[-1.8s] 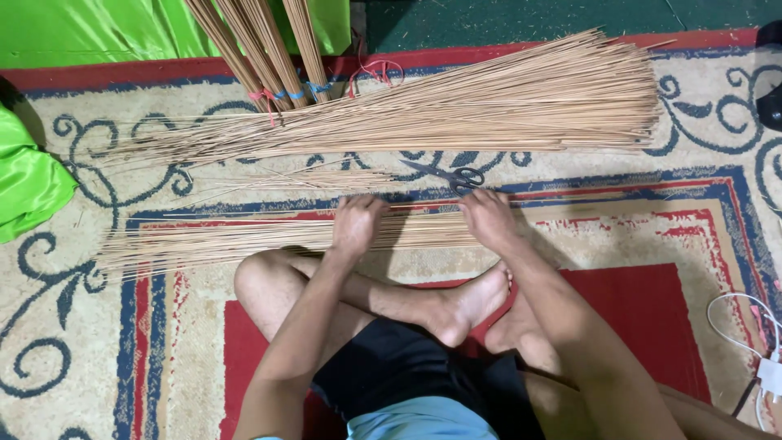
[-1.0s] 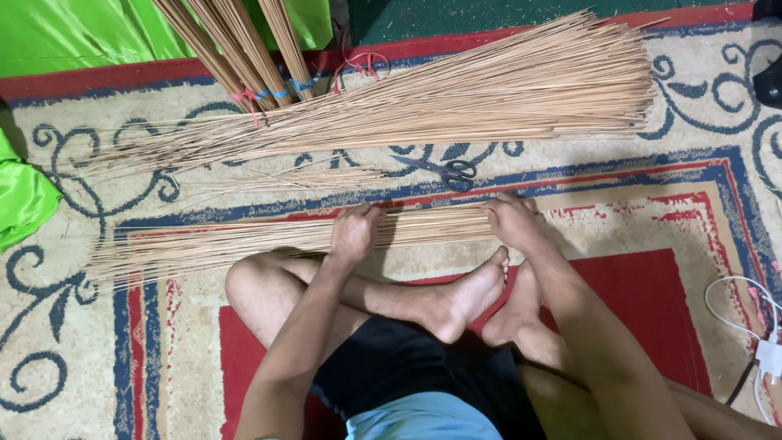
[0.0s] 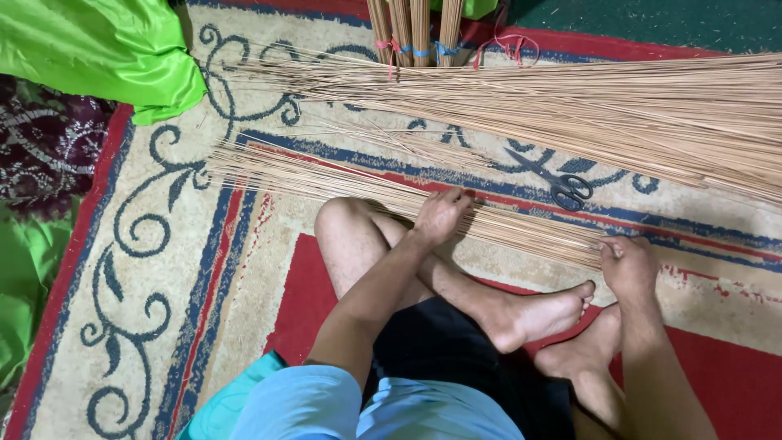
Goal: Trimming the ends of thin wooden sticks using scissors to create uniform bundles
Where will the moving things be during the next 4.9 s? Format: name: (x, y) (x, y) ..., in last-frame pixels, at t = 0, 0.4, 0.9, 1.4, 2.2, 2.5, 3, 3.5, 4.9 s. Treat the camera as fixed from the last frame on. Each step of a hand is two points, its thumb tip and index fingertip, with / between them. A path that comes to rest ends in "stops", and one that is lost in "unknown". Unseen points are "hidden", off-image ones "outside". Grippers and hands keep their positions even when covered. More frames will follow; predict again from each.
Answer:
left hand: (458, 215)/(469, 206) (461, 213)/(465, 204) (467, 213)/(464, 208) (466, 215)/(463, 209) (472, 205)/(471, 199) (474, 173)/(470, 170) (464, 124)/(467, 117) (468, 117)/(466, 115) (503, 221)/(502, 218)
right hand: (604, 243)/(603, 240) (609, 249)/(604, 241) (611, 250)/(605, 239) (617, 257)/(612, 245) (617, 244)/(615, 232) (567, 197)/(565, 187) (524, 150)/(523, 138) (524, 155)/(521, 142) (553, 234)/(556, 233)

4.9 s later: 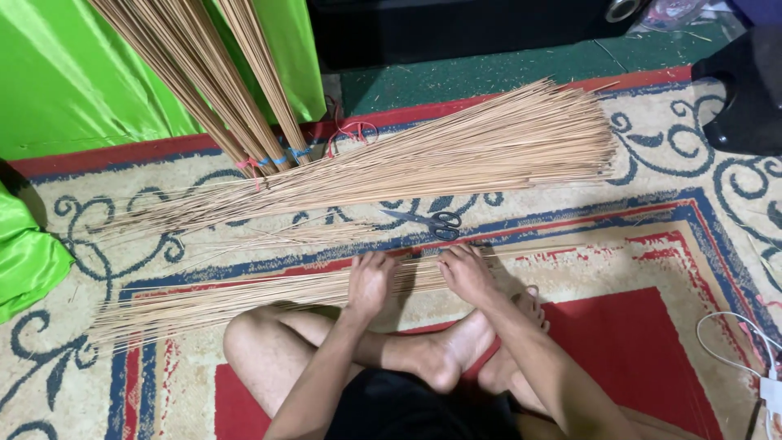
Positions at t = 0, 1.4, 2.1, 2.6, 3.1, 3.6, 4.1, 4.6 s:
left hand: (396, 272)/(394, 270) (374, 280)/(375, 281) (370, 279)/(370, 279) (369, 281)/(365, 276) (370, 280)/(368, 271) (351, 237)/(349, 233) (333, 205)/(330, 201) (342, 205)/(337, 204)
right hand: (438, 266)/(441, 265) (482, 260)/(491, 255) (502, 269)/(493, 255) (498, 278)/(491, 249) (494, 269)/(488, 242) (424, 242)/(421, 228) (381, 219)/(378, 208) (375, 217)/(371, 208)

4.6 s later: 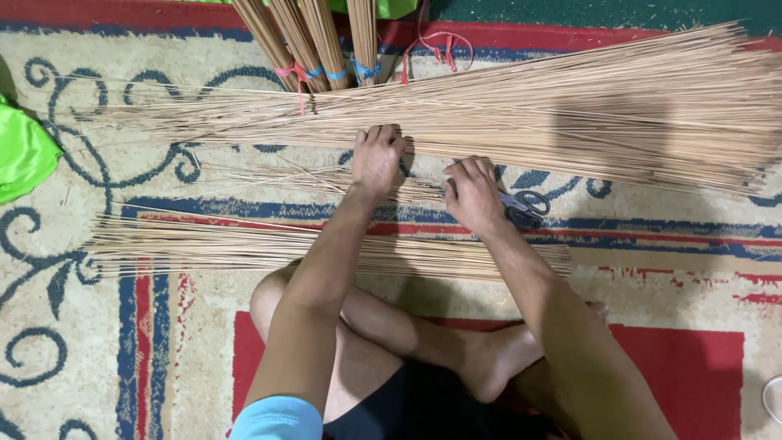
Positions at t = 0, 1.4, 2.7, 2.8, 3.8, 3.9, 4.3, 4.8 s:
narrow bundle of trimmed sticks: (318, 251) (318, 251) (318, 251) (318, 251) (318, 251) (318, 251) (318, 251) (333, 255)
left hand: (403, 153)/(398, 150) (395, 229)/(395, 229) (430, 256)/(425, 253) (430, 255)/(423, 251) (426, 256)/(424, 250) (428, 255)/(427, 250) (425, 255)/(424, 250) (433, 283)/(425, 237)
right hand: (447, 186)/(446, 174) (533, 248)/(534, 243) (571, 266)/(570, 258) (569, 262)/(569, 254) (588, 285)/(580, 268) (592, 286)/(582, 268) (585, 285)/(573, 268) (543, 299)/(560, 253)

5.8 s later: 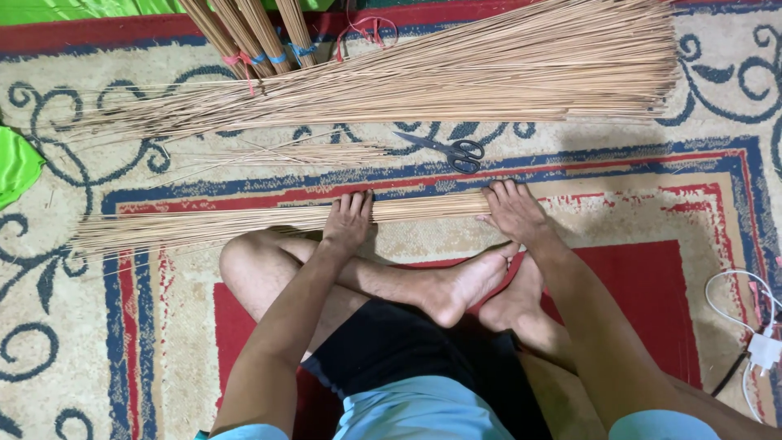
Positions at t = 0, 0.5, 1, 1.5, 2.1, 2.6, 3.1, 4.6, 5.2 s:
single thin wooden stick: hidden hidden hidden hidden hidden (399, 141) (418, 176) (349, 204) (311, 206)
left hand: (366, 220)/(369, 195) (360, 217)/(368, 196) (372, 196)/(360, 170) (298, 115)/(296, 112) (293, 113)/(292, 107) (330, 175)/(329, 174) (333, 186)/(325, 186) (387, 205)/(384, 204) (377, 209)/(377, 207)
right hand: (482, 219)/(485, 189) (481, 226)/(488, 190) (435, 173)/(437, 144) (374, 140)/(375, 124) (368, 132)/(368, 120) (365, 159)/(367, 154) (445, 178)/(446, 178) (507, 200)/(503, 199) (501, 201)/(498, 197)

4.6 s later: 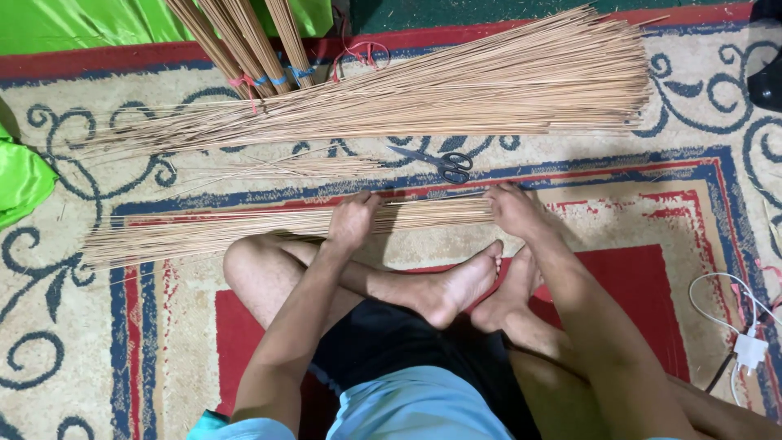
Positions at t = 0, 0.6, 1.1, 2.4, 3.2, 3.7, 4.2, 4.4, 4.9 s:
single thin wooden stick: (342, 208) (307, 212) (316, 206) hidden hidden hidden hidden hidden hidden
left hand: (378, 209)/(376, 208) (369, 213)/(369, 211) (373, 206)/(371, 203) (373, 215)/(369, 209) (370, 197)/(369, 203) (373, 199)/(370, 206) (371, 196)/(368, 204) (371, 197)/(367, 205) (393, 203)/(392, 207)
right hand: (491, 202)/(488, 201) (487, 205)/(484, 201) (501, 198)/(496, 192) (499, 196)/(498, 195) (506, 169)/(516, 154) (513, 170)/(521, 158) (518, 175)/(521, 165) (521, 171)/(525, 157) (415, 201)/(411, 195)

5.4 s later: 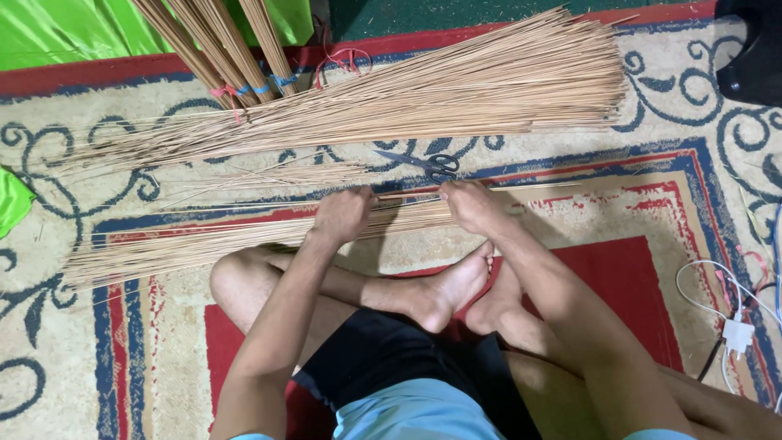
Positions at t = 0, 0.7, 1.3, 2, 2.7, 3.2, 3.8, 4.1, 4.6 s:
black scissors: (426, 165) (426, 165) (426, 165) (426, 165) (426, 165) (426, 165) (419, 162) (391, 150) (363, 166)
small bunch of a few long sticks: (376, 196) (395, 197) (426, 200) (462, 202) (496, 207) (483, 220) (444, 206) (424, 204) (423, 208)
left hand: (368, 208)/(367, 206) (356, 210)/(353, 210) (371, 209)/(372, 209) (365, 214)/(369, 212) (375, 209)/(373, 212) (349, 184)/(350, 173) (346, 188)/(347, 179) (351, 187)/(353, 180) (355, 188)/(360, 184)
right hand: (450, 202)/(447, 204) (458, 198)/(458, 198) (435, 209)/(433, 211) (432, 206)/(428, 209) (400, 193)/(395, 198) (387, 194)/(381, 200) (436, 180)/(442, 168) (407, 180)/(421, 160) (389, 173)/(395, 160)

